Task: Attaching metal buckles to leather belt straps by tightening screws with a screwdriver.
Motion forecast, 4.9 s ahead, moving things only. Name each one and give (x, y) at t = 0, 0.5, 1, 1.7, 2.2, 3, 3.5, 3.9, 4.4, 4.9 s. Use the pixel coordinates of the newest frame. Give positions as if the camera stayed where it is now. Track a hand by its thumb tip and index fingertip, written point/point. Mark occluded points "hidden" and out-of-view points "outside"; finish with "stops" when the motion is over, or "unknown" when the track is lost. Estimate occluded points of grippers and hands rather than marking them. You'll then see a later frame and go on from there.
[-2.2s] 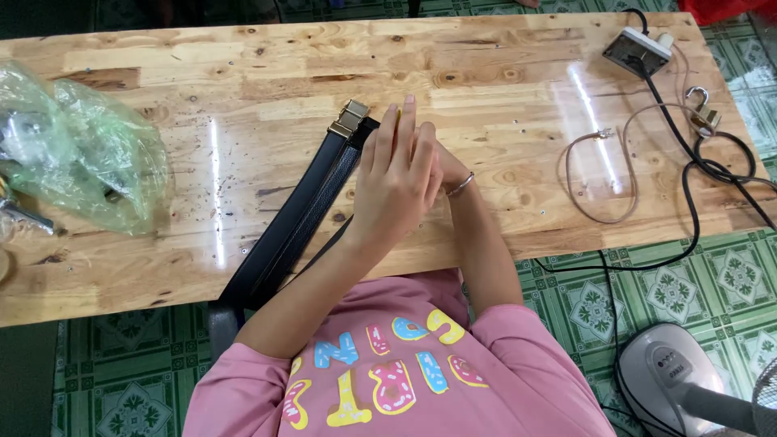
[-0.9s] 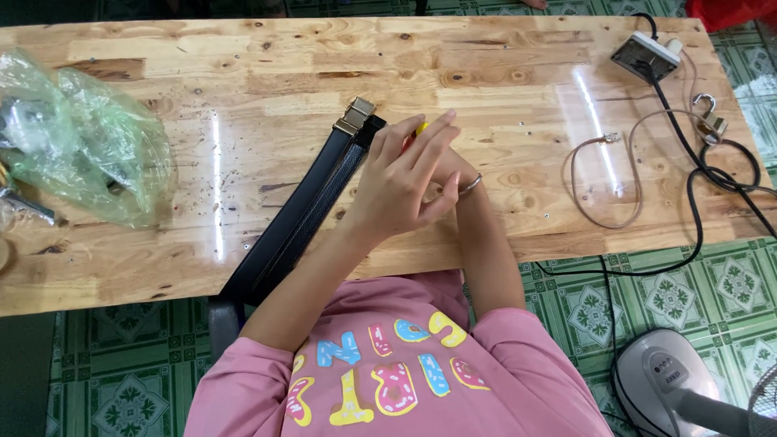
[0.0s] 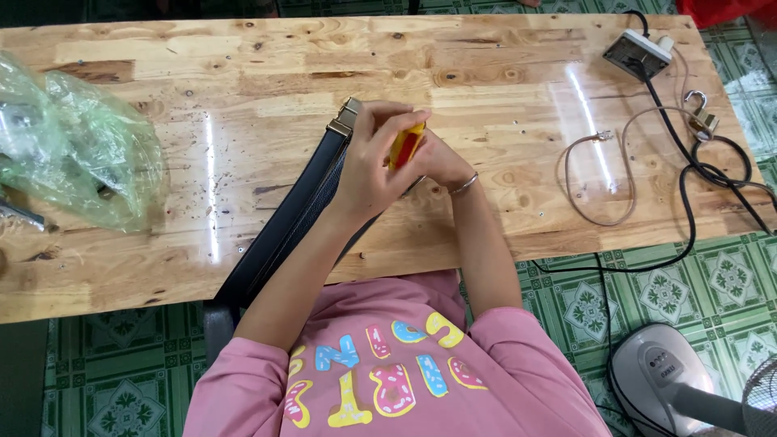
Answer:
left hand: (426, 140)/(427, 112) (419, 135)/(415, 107) (418, 136)/(410, 120) (420, 143)/(427, 119) (424, 143)/(417, 131) (421, 143)/(416, 124) (422, 145)/(423, 125) (432, 151)/(436, 132) stops

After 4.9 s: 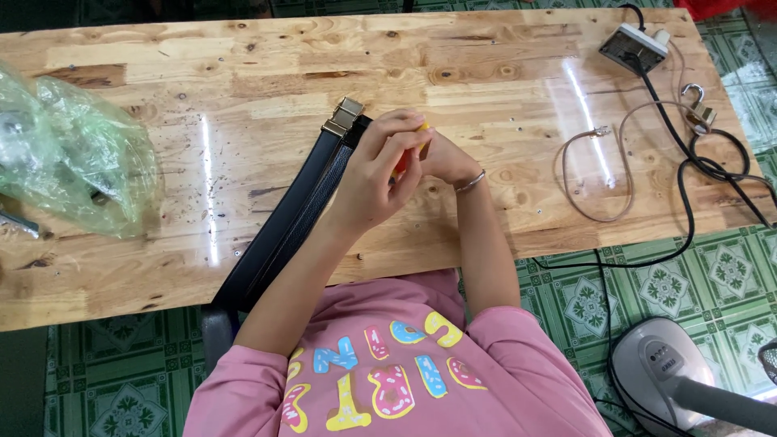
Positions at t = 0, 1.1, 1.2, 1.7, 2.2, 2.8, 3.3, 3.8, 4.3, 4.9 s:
yellow and red screwdriver: (406, 155) (393, 145) (396, 150) (397, 156) (398, 148) (387, 140) (401, 152) (383, 166) (387, 168) (396, 170)
left hand: (422, 147)/(430, 134) (415, 138)/(404, 123) (416, 141)/(409, 124) (412, 149)/(412, 128) (401, 146)/(413, 118) (398, 141)/(403, 114) (399, 160)/(416, 134) (434, 243)/(423, 216) (568, 324)/(547, 342) (550, 313)/(539, 298)
right hand: (395, 176)/(386, 149) (393, 179)/(380, 140) (392, 179)/(379, 143) (390, 182)/(374, 146) (386, 180)/(374, 148) (408, 286)/(427, 263) (442, 78)/(462, 33) (367, 141)/(358, 126) (380, 161)/(392, 152) (397, 172)/(408, 167)

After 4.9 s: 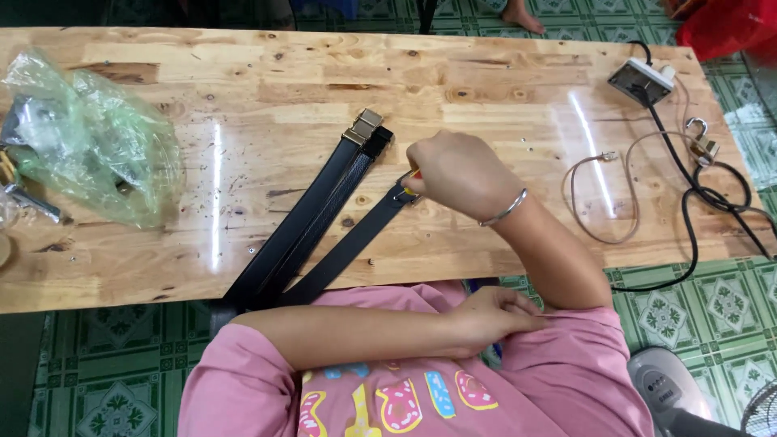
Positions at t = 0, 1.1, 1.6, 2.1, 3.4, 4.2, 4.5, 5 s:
yellow and red screwdriver: (413, 181) (413, 162) (410, 150) (414, 146) (429, 166) (425, 165) (422, 163) (417, 160)
left hand: (556, 329)/(545, 315) (527, 322)/(525, 294) (454, 323)/(452, 326) (397, 227)/(389, 203) stops
right hand: (414, 183)/(424, 179) (415, 165)/(394, 129) (412, 163)/(399, 135) (419, 143)/(411, 106) (427, 164)/(433, 129) (423, 164)/(425, 130) (431, 168)/(423, 120) (425, 163)/(418, 121)

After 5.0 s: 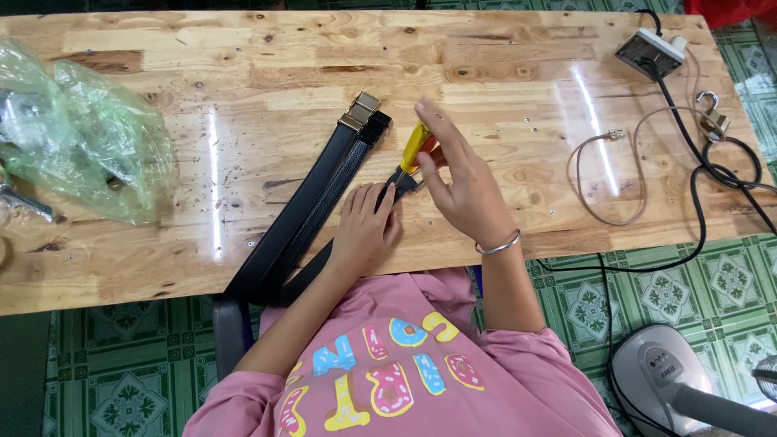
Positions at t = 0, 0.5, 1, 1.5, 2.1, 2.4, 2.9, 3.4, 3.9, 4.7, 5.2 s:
yellow and red screwdriver: (416, 148) (424, 145) (427, 148) (430, 147) (425, 166) (425, 152) (422, 152) (414, 159) (427, 150) stops
right hand: (425, 151)/(416, 106) (436, 151)/(426, 106) (424, 149)/(429, 107) (447, 154)/(441, 103) (414, 170)/(415, 138) (425, 159)/(428, 104) (426, 159)/(425, 104) (411, 165)/(407, 120) (426, 155)/(427, 109) (416, 156)/(425, 111) (426, 149)/(429, 111)

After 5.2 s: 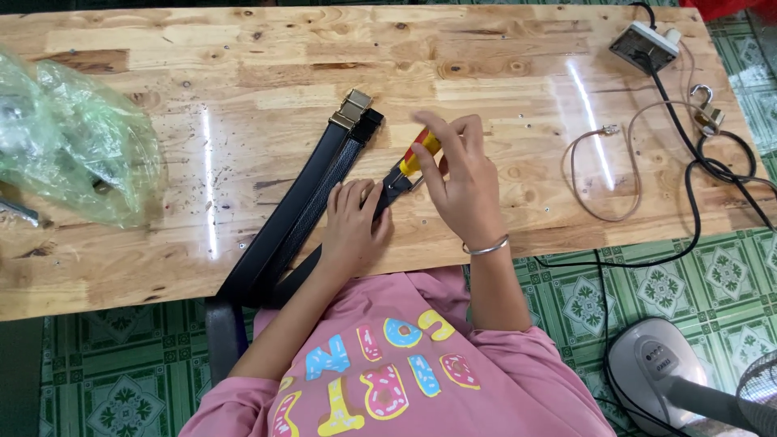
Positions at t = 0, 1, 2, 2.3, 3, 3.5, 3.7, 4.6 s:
right hand: (418, 147)/(421, 108) (421, 149)/(433, 102) (433, 155)/(431, 102) (415, 159)/(417, 105) (411, 158)/(421, 117) (424, 160)/(439, 108) (429, 175)/(430, 123) (414, 172)/(420, 122)

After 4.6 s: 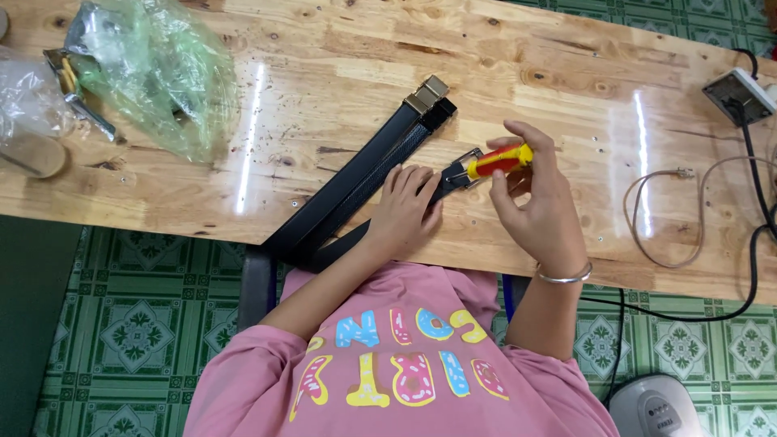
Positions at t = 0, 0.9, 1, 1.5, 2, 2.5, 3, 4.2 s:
yellow and red screwdriver: (495, 163) (514, 154) (513, 154) (519, 167) (557, 157) (562, 150) (589, 140) (554, 152)
right hand: (492, 171)/(515, 121) (508, 168)/(538, 113) (514, 172)/(536, 113) (504, 162)/(539, 157) (547, 144)/(578, 153) (552, 138)/(582, 145) (572, 135)/(615, 139) (536, 157)/(547, 162)

